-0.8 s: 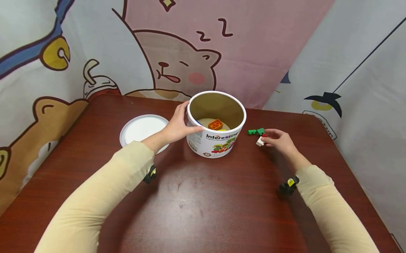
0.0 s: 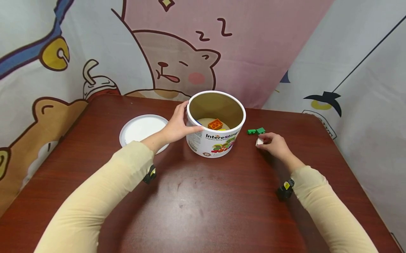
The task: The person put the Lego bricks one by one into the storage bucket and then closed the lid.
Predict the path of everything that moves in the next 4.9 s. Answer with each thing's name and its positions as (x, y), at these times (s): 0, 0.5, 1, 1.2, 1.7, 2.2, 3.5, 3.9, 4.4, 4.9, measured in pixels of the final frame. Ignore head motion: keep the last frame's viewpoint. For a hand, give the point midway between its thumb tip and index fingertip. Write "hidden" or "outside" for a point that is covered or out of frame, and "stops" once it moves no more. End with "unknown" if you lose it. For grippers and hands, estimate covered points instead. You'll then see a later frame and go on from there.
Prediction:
white Lego brick: (259, 142) (259, 144) (260, 138) (261, 131) (260, 113) (235, 107) hidden hidden hidden hidden
right hand: (263, 141) (263, 144) (264, 136) (265, 130) (264, 111) (239, 106) (272, 126) (271, 136) (271, 139) (274, 134)

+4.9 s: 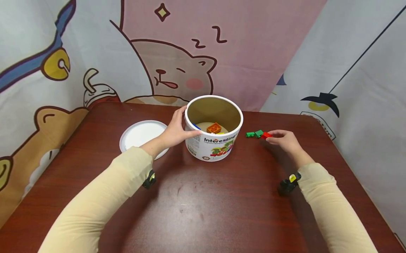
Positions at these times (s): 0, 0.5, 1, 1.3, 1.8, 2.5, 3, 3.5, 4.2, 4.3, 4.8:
red Lego brick: (266, 136) (266, 125) (258, 114) (248, 109) (225, 111) hidden hidden hidden hidden hidden hidden
green Lego brick: (259, 133) (259, 133) (259, 133) (259, 133) (259, 133) (259, 133) (259, 133) (259, 136) (266, 129) (267, 127) (261, 115)
right hand: (272, 136) (270, 126) (263, 113) (252, 111) (233, 111) (262, 117) (264, 132) (262, 137) (271, 129) (272, 127) (267, 115)

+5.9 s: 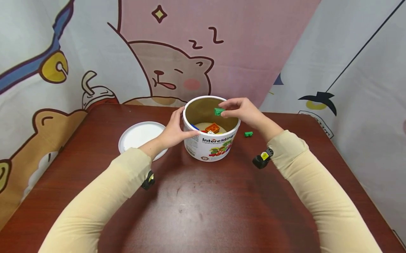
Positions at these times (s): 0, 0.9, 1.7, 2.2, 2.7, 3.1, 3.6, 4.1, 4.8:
narrow green Lego brick: (249, 134) (249, 134) (248, 133) (250, 131) (252, 123) (254, 114) (248, 105) (228, 107) hidden
right hand: (225, 110) (258, 122) (254, 133) (255, 132) (258, 123) (259, 115) (253, 106) (234, 107) (223, 94)

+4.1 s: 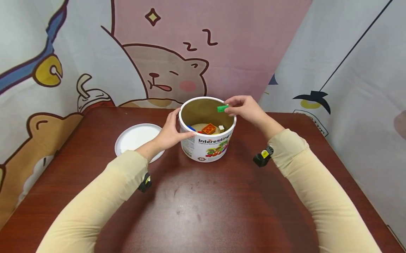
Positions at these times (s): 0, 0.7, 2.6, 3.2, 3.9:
white round bucket lid: (140, 142) (140, 142) (137, 144) (129, 138) hidden
left hand: (192, 120) (176, 108) (116, 133) (110, 128) unknown
right hand: (230, 108) (218, 95) (165, 137) (161, 132) unknown

